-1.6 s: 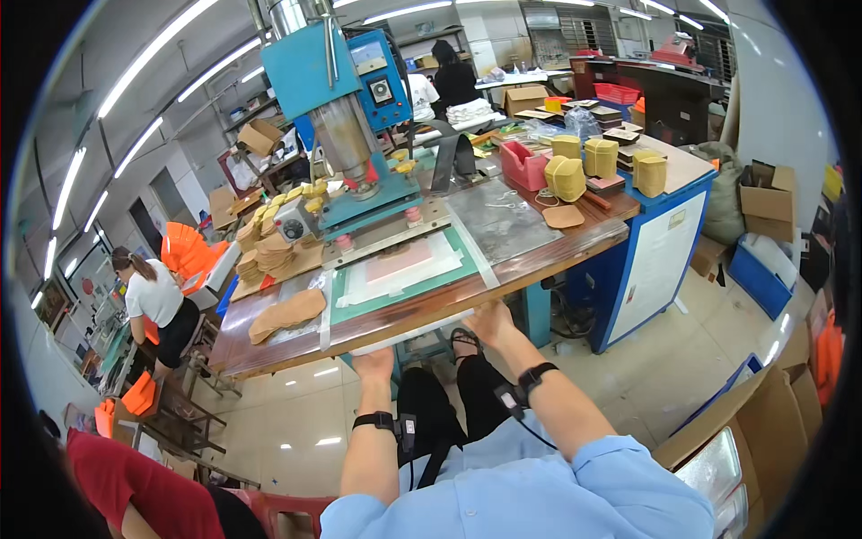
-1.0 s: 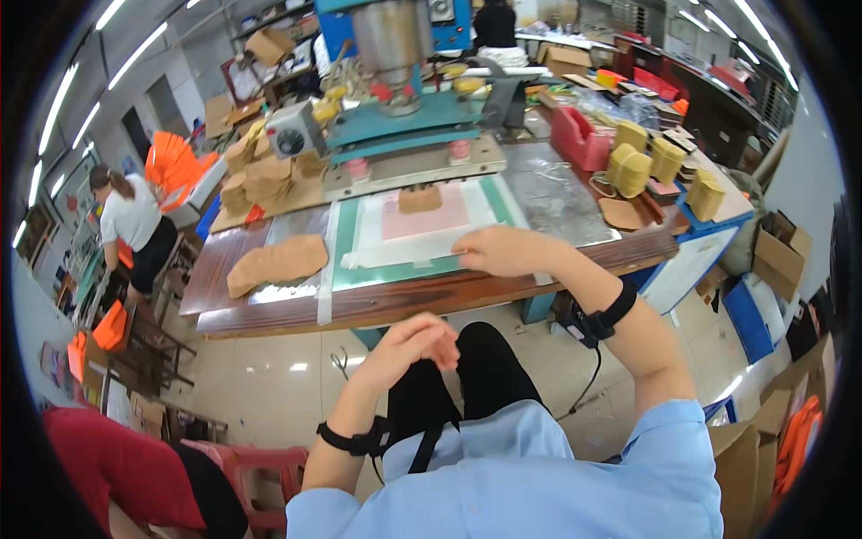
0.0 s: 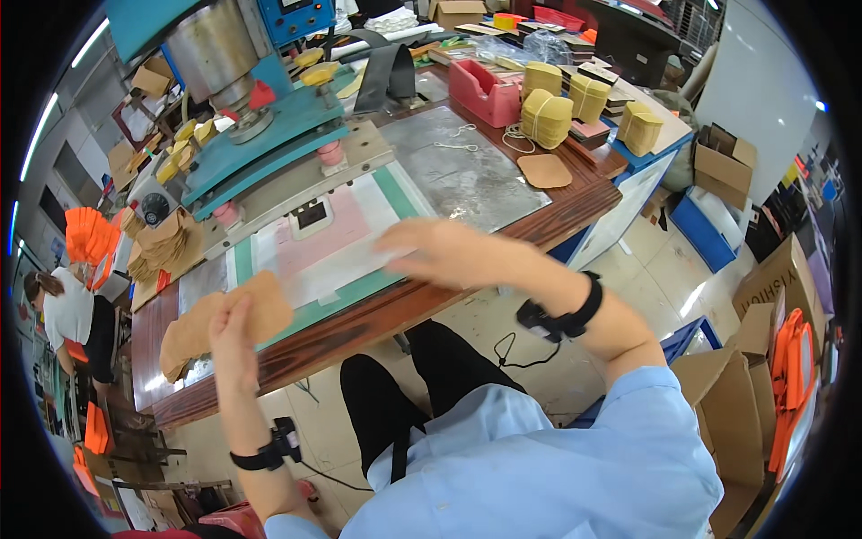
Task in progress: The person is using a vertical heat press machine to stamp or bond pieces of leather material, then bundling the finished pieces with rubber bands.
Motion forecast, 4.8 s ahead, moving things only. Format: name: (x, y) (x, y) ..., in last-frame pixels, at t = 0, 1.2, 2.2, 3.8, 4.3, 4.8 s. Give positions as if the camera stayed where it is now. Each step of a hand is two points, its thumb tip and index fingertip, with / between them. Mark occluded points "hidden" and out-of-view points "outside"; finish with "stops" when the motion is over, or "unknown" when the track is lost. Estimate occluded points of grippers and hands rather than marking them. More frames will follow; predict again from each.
tan rounded leather piece: (261, 305) (215, 315) stops
tan rounded leather piece: (544, 171) (407, 219) (317, 218) stops
left hand: (242, 300)/(243, 290) (321, 324)/(320, 311) (331, 265)/(303, 232) (317, 263)/(301, 237) (315, 260)/(302, 240) (395, 455)/(397, 440)
right hand: (397, 269)/(383, 248) (404, 203)/(410, 204) (334, 261)/(331, 228) (357, 225)/(337, 218) (363, 224)/(338, 221) (478, 391)/(456, 386)

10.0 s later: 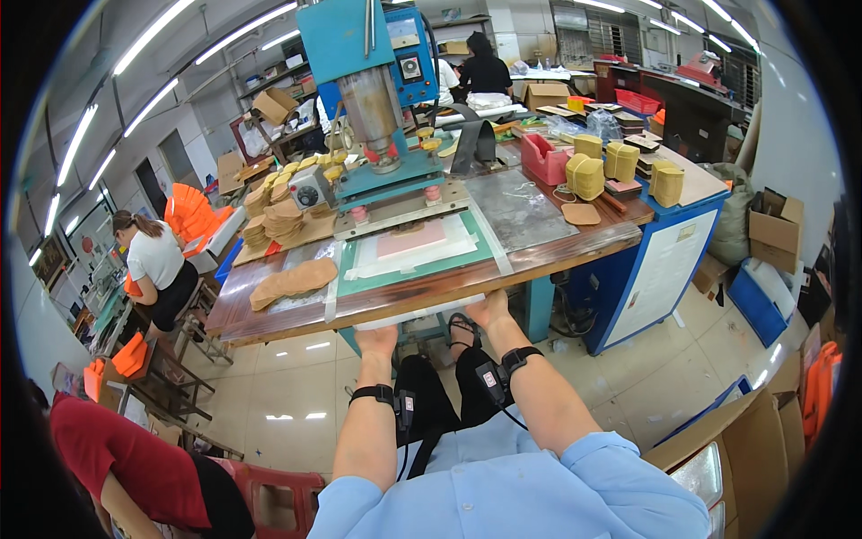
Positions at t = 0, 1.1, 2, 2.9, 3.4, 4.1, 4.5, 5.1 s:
tan rounded leather piece: (408, 228) (408, 228) (371, 272) (316, 272) stops
tan rounded leather piece: (580, 213) (580, 213) (580, 213) (560, 221) (412, 243) (408, 230) stops
left hand: (357, 312)/(365, 294) (384, 326)/(403, 327) (359, 257)/(367, 262) (356, 284)/(356, 275) (418, 289)/(411, 260) (414, 258)/(399, 238) (411, 259)/(400, 238) (406, 257)/(396, 240)
right hand: (491, 275)/(475, 266) (462, 319)/(452, 328) (393, 292)/(380, 273) (556, 208)/(558, 218) (433, 277)/(427, 262) (423, 249)/(423, 237) (431, 245)/(423, 236) (441, 241)/(427, 236)

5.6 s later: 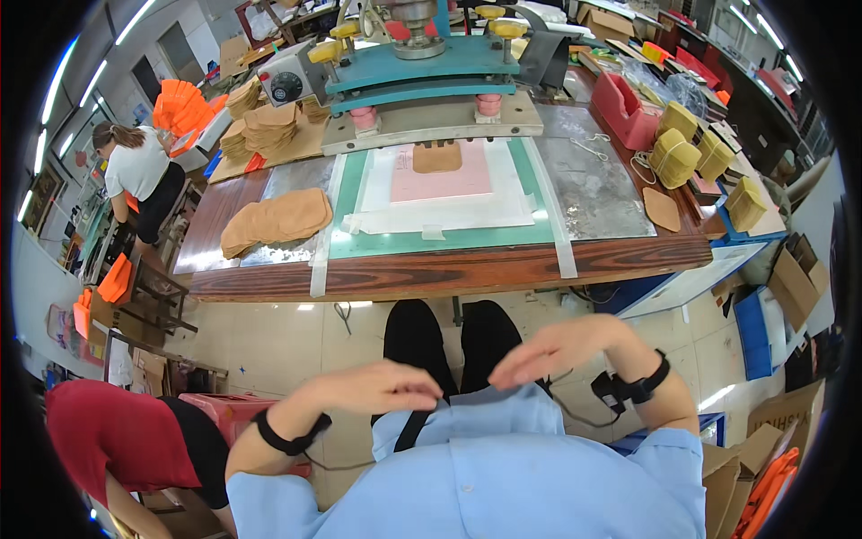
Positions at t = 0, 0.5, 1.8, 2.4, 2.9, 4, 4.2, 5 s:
left hand: (429, 395)/(432, 387) (356, 261)/(368, 241) (349, 252)/(362, 231) stops
right hand: (512, 349)/(489, 344) (543, 241)/(525, 230) (532, 235)/(511, 219) stops

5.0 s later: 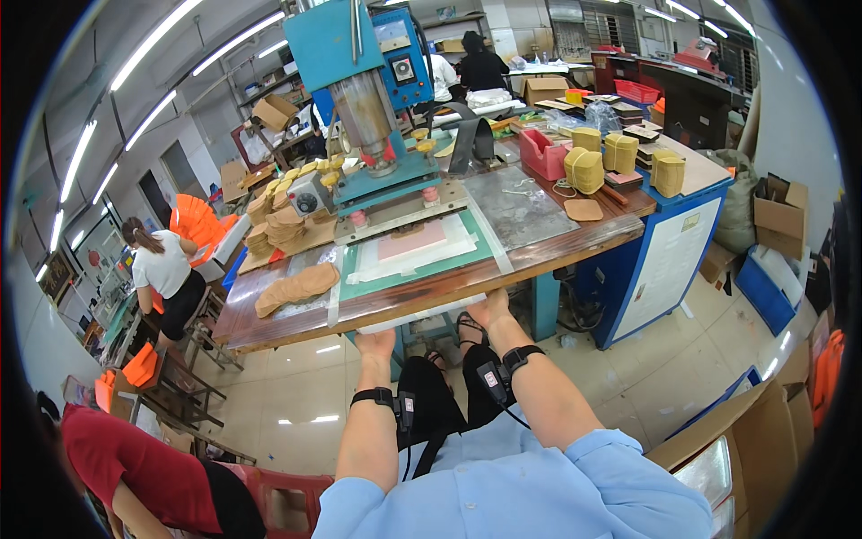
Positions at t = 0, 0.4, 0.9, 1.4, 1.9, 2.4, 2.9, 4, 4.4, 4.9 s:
tan rounded leather piece: (408, 230) (408, 230) (412, 228) (355, 274) (316, 278) (308, 282) stops
tan rounded leather piece: (582, 209) (582, 209) (582, 209) (582, 209) (584, 212) (423, 246) (411, 232) stops
left hand: (357, 317)/(365, 298) (392, 336)/(408, 335) (380, 274)/(391, 276) (342, 271)/(343, 268) (341, 290)/(339, 277) (405, 284)/(405, 265) (423, 273)/(409, 247) (410, 260)/(401, 241) (408, 256)/(399, 245) (400, 290)/(397, 278)
right hand: (493, 273)/(477, 265) (465, 319)/(455, 327) (407, 247)/(405, 238) (487, 249)/(484, 241) (583, 212)/(587, 214) (439, 248)/(443, 244) (435, 264)/(431, 248) (431, 245)/(431, 239) (438, 240)/(431, 239) (449, 269)/(430, 262)

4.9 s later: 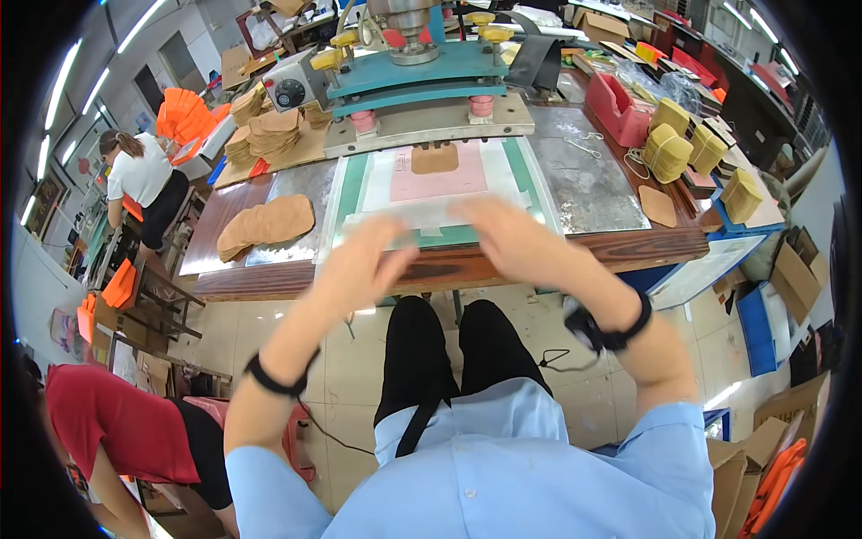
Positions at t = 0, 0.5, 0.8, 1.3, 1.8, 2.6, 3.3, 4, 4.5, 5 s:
left hand: (414, 259)/(412, 238) (364, 275)/(381, 264) (357, 261)/(367, 249) (354, 258)/(367, 244) (353, 251)/(366, 233) (350, 255)/(364, 234) (356, 259)/(366, 238) (353, 258)/(365, 237) stops
right hand: (485, 238)/(462, 222) (537, 245)/(518, 237) (537, 238)/(519, 229) (533, 236)/(515, 224) (528, 232)/(508, 218) (532, 233)/(508, 218) (528, 235)/(512, 219) (529, 234)/(513, 220) (529, 234)/(512, 219) (522, 233)/(505, 219)

